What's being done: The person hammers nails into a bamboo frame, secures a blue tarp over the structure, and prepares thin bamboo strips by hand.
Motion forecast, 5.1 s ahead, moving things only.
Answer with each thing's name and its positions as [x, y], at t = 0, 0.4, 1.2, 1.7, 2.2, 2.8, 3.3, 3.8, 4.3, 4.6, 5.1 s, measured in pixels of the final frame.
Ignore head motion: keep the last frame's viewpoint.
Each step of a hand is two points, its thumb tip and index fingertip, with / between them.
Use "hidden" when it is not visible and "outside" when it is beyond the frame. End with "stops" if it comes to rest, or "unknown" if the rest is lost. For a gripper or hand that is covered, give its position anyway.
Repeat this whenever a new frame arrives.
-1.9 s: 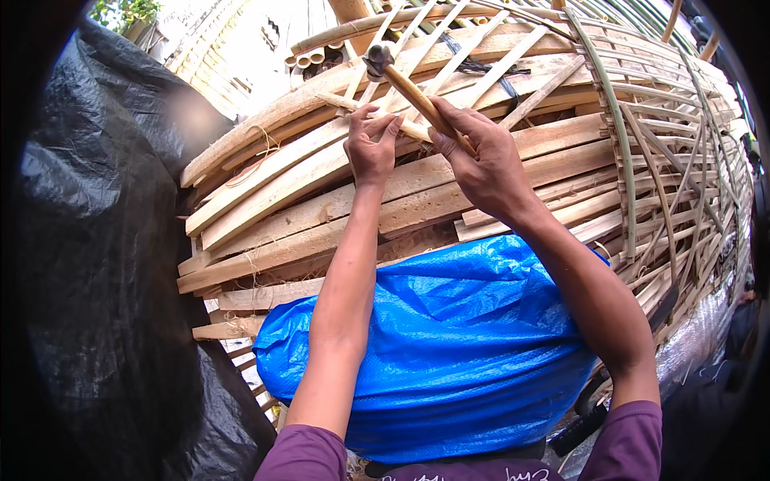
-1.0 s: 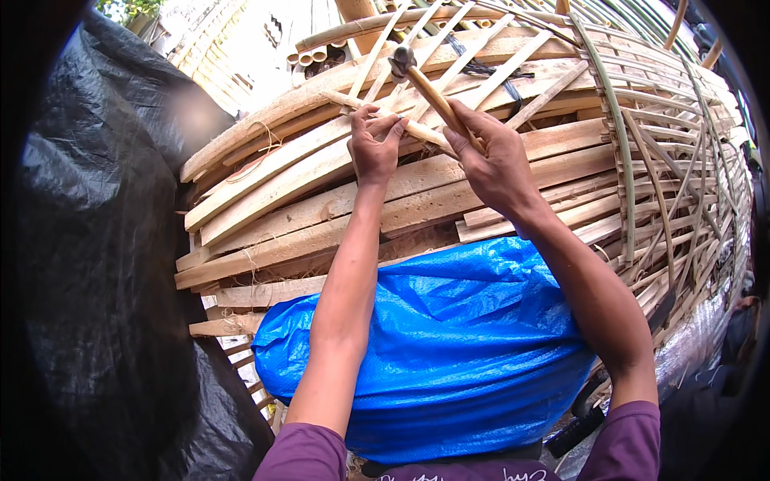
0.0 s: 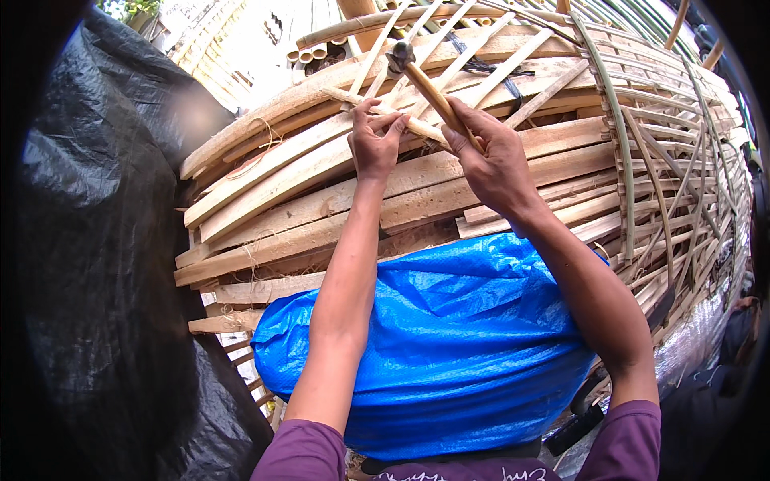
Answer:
wooden-handled hammer: [438, 100] [430, 113] [427, 103] [429, 126] [442, 97] [436, 95] [444, 117] [431, 119] [430, 122] [422, 126] [460, 93]
small bamboo lattice frame: [464, 58] [464, 60] [461, 60] [462, 62] [464, 60] [462, 60] [463, 64] [460, 63] [460, 67] stops
left hand: [406, 117]/[380, 103] [407, 116]/[380, 101] [408, 116]/[378, 100] [411, 121]/[379, 101] [411, 118]/[378, 99] [410, 116]/[378, 97] [426, 134]/[387, 104] [433, 149]/[387, 113] [442, 157]/[390, 109] stops
right hand: [449, 128]/[445, 100] [446, 140]/[440, 112] [447, 136]/[438, 106] [441, 148]/[437, 120] [453, 128]/[449, 98] [449, 131]/[443, 100] [458, 145]/[455, 117] [449, 148]/[444, 121] [450, 148]/[445, 119] [440, 148]/[433, 117] [470, 121]/[471, 95]

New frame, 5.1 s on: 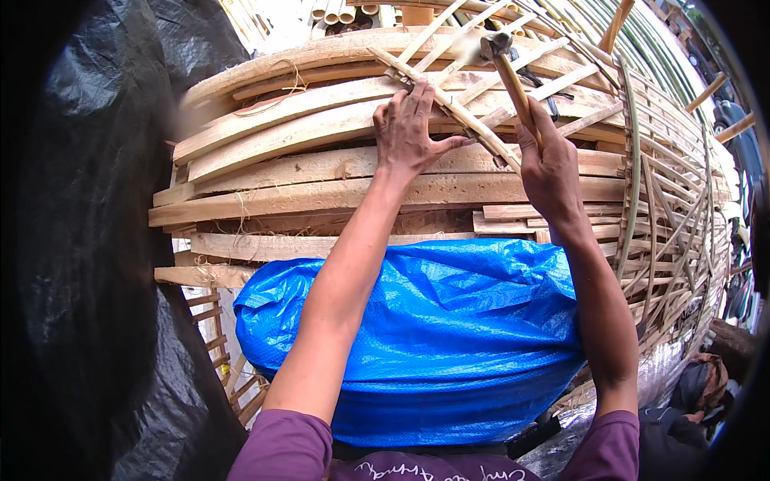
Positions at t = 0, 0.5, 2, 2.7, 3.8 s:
wooden-handled hammer: [517, 95] [525, 59] [509, 88] [501, 116] [496, 122]
left hand: [468, 148]/[428, 86] [461, 148]/[422, 85] [465, 149]/[426, 86] [451, 131]/[437, 93] [458, 134]/[439, 93]
right hand: [521, 124]/[525, 100] [514, 87]/[520, 55] [510, 117]/[515, 90] [506, 137]/[508, 116] [494, 160]/[512, 148]

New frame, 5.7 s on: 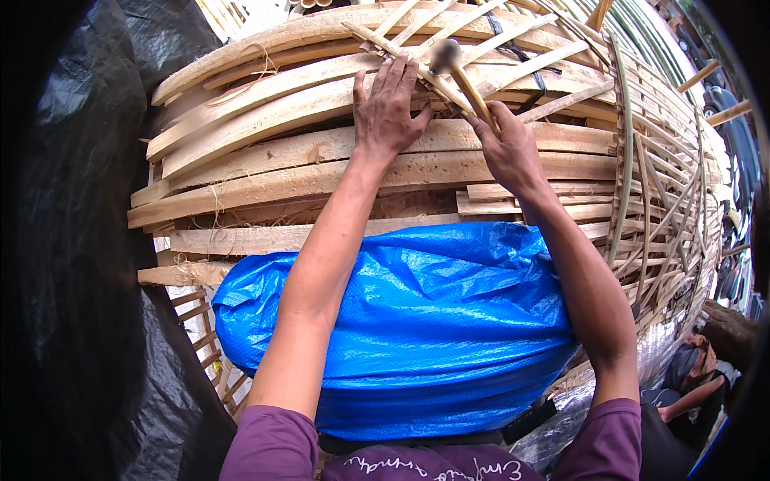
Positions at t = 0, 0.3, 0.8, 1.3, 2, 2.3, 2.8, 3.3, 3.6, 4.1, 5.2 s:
wooden-handled hammer: [474, 99] [484, 79] [477, 93] [501, 73] [475, 98] [522, 52] [472, 95] [486, 90] [489, 78] [487, 89] [515, 95]
small bamboo lattice frame: [484, 51] [476, 52] [476, 48] [473, 51] [475, 51] [465, 52] [472, 53] [469, 52] [469, 53] [471, 50] [607, 3]
left hand: [429, 106]/[415, 59] [428, 107]/[413, 61] [431, 110]/[419, 62] [427, 109]/[399, 49] [424, 110]/[405, 55] [422, 108]/[401, 53] [427, 110]/[405, 55] [426, 111]/[406, 55] [425, 111]/[403, 55] [427, 110]/[399, 53] [409, 116]/[384, 60]
right hand: [475, 118]/[481, 117] [481, 104]/[484, 100] [483, 115]/[490, 109] [500, 89]/[501, 87] [481, 118]/[485, 113] [498, 81]/[499, 84] [478, 115]/[483, 108] [489, 105]/[492, 99] [484, 103]/[486, 95] [494, 108]/[497, 99] [511, 87]/[499, 103]

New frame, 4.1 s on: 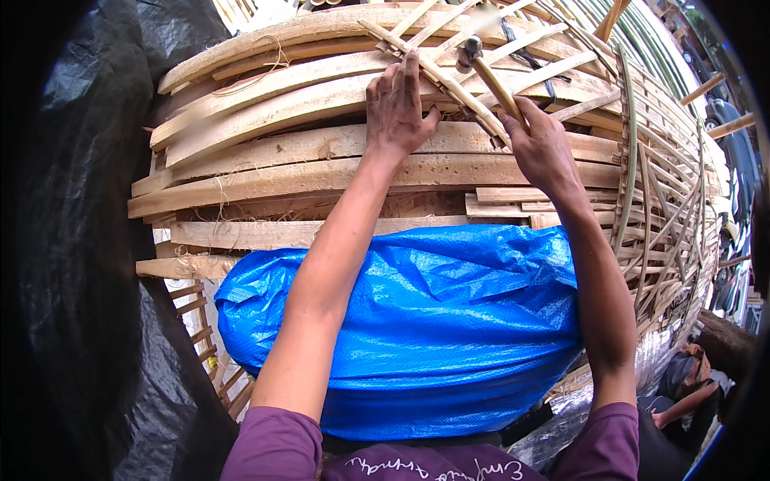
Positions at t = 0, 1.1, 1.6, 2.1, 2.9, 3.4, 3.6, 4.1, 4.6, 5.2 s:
wooden-handled hammer: [499, 93] [515, 99] [483, 187] [452, 183] [483, 179] [495, 187] [504, 190] [519, 196] stops
small bamboo lattice frame: [497, 54] [645, 29] hidden hidden hidden [619, 31] [619, 39] [576, 46] [539, 37] [521, 40]
left hand: [437, 110]/[412, 52] [419, 116]/[397, 58] [354, 146]/[344, 103] [389, 142]/[389, 113] [389, 122]/[388, 114] [435, 62]/[432, 68] [457, 76]/[450, 78] [485, 105]/[462, 98] [478, 106]/[455, 94] [485, 116]/[441, 78]
right hand: [506, 112]/[508, 103] [526, 92]/[512, 107] [522, 186]/[503, 190] [492, 181]/[469, 185] [520, 166]/[513, 185] [532, 175]/[528, 191] [546, 180]/[540, 198] [556, 184]/[553, 210] [555, 184]/[551, 207] [553, 186]/[548, 205]

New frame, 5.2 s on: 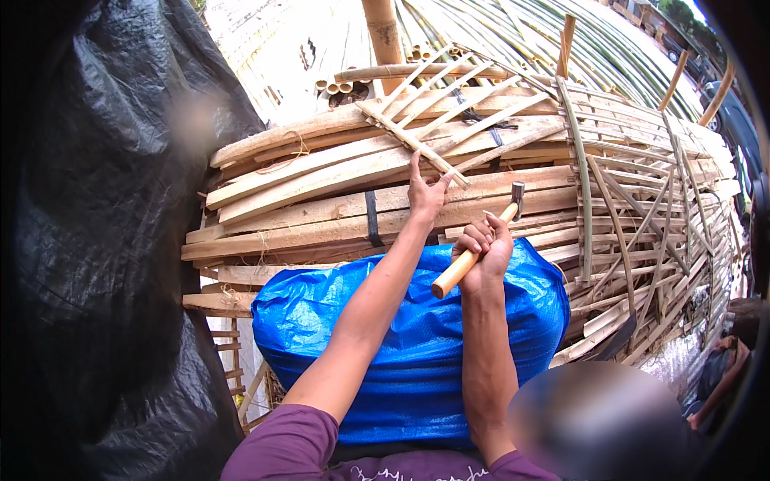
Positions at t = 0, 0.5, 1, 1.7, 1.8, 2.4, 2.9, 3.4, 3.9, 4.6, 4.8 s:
wooden-handled hammer: [487, 233] [484, 230] [591, 193] [572, 265] stops
left hand: [452, 176]/[417, 153] [453, 167]/[426, 151] [380, 204]/[378, 181] [320, 269]/[324, 250] [324, 270]/[328, 249] [326, 274]/[331, 255] stops
right hand: [492, 212]/[493, 227] [486, 206]/[487, 225] [566, 200]/[570, 198] [605, 300]/[614, 290] [626, 351]/[632, 345] outside [563, 467]/[566, 466] [572, 466]/[572, 466] [543, 470]/[547, 471] [557, 466]/[559, 467] [545, 462]/[550, 459]

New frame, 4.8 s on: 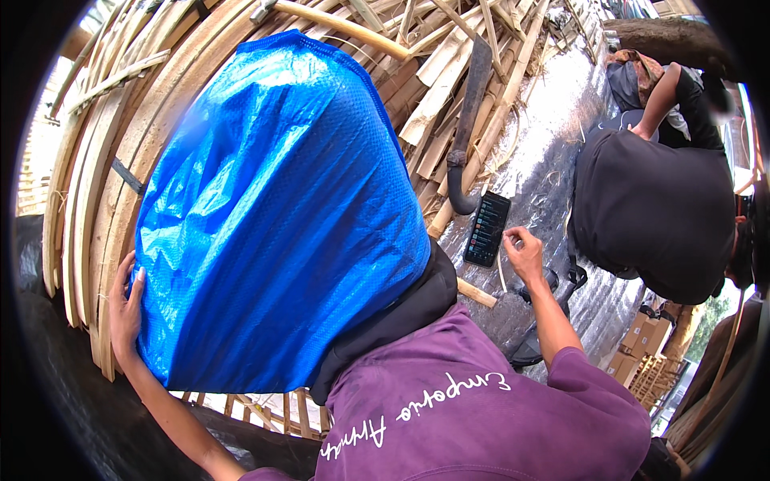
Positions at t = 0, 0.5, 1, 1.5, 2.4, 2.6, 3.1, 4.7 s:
left hand: [140, 273]/[134, 252] [138, 273]/[132, 252] [139, 274]/[133, 253] [139, 274]/[134, 254] [139, 274]/[134, 255] [138, 275]/[133, 256] [137, 274]/[133, 255] [269, 269]/[241, 251]
right hand: [507, 237]/[509, 232] [479, 264]/[477, 252] [498, 237]/[500, 233] [503, 224]/[506, 223] [483, 247]/[482, 242] [495, 246]/[495, 244] [498, 241]/[498, 239] [263, 244]/[260, 241]

